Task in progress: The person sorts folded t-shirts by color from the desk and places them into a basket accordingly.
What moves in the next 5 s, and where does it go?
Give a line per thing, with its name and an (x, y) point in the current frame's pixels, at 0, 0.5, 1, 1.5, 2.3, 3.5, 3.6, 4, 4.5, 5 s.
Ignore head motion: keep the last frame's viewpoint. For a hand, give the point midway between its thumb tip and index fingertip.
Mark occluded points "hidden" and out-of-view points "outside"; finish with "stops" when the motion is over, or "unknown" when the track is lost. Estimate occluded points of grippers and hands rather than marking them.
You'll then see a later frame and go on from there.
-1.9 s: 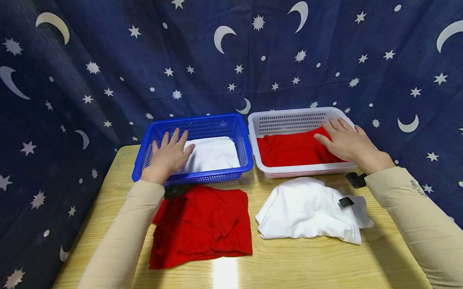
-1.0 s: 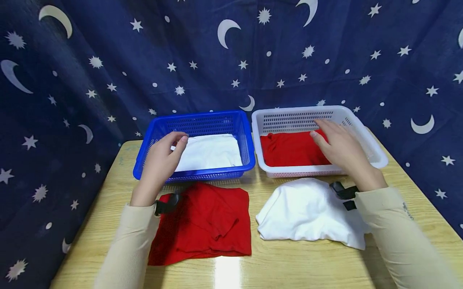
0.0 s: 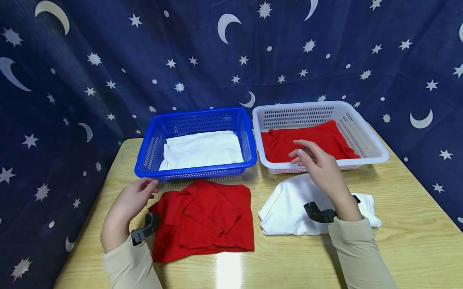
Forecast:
red folded t-shirt: (207, 218) (207, 218) (207, 218) (210, 218) (214, 215) (231, 210) (238, 209) (253, 192) (254, 163) (260, 145)
left hand: (157, 181) (158, 190) (165, 192) (183, 194) (194, 189) (212, 179) (214, 178) (209, 168) (207, 144) (219, 132)
right hand: (296, 149) (270, 171) (252, 194) (241, 197) (230, 205) (256, 191) (262, 188) (282, 169) (288, 141) (294, 131)

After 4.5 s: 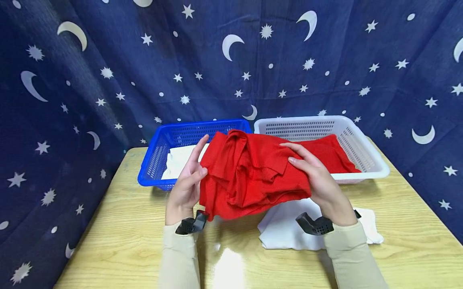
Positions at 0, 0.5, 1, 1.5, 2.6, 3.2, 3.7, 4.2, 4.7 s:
red folded t-shirt: (253, 172) (259, 155) (277, 151) (288, 154) (305, 147) (309, 150) (307, 152) (304, 155) (304, 158)
left hand: (208, 153) (221, 141) (241, 140) (263, 148) (282, 154) (284, 160) stops
right hand: (287, 152) (292, 142) (305, 137) (312, 140) (336, 141) (338, 141) (336, 142) (333, 142) (333, 140)

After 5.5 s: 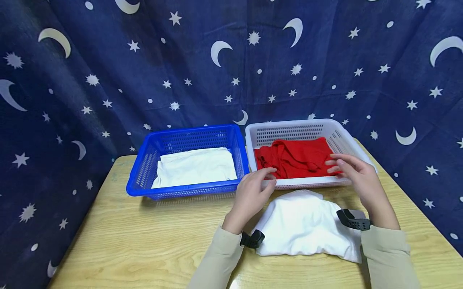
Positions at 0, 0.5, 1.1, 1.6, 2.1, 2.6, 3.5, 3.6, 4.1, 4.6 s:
white folded t-shirt with black tag: (307, 226) (307, 226) (307, 226) (294, 230) (282, 230) (276, 224) (271, 225) (270, 225) (268, 224) (266, 226)
left hand: (277, 177) (262, 196) (243, 213) (250, 225) (248, 219) (246, 216) (243, 212) (244, 213) (246, 217) (245, 218)
right hand: (337, 159) (350, 185) (347, 202) (328, 205) (315, 207) (317, 196) (304, 215) (303, 215) (299, 209) (297, 217)

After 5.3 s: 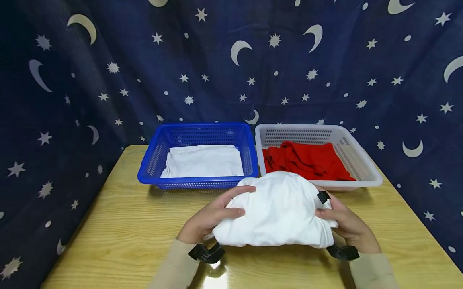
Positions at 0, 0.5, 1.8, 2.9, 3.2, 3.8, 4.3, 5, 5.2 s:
white folded t-shirt with black tag: (276, 211) (258, 192) (215, 151) (204, 152) (204, 155) (203, 159) (203, 162) (207, 162) (207, 161)
left hand: (251, 201) (231, 173) (177, 138) (173, 148) (174, 151) (174, 153) (179, 155) (183, 158) (185, 159)

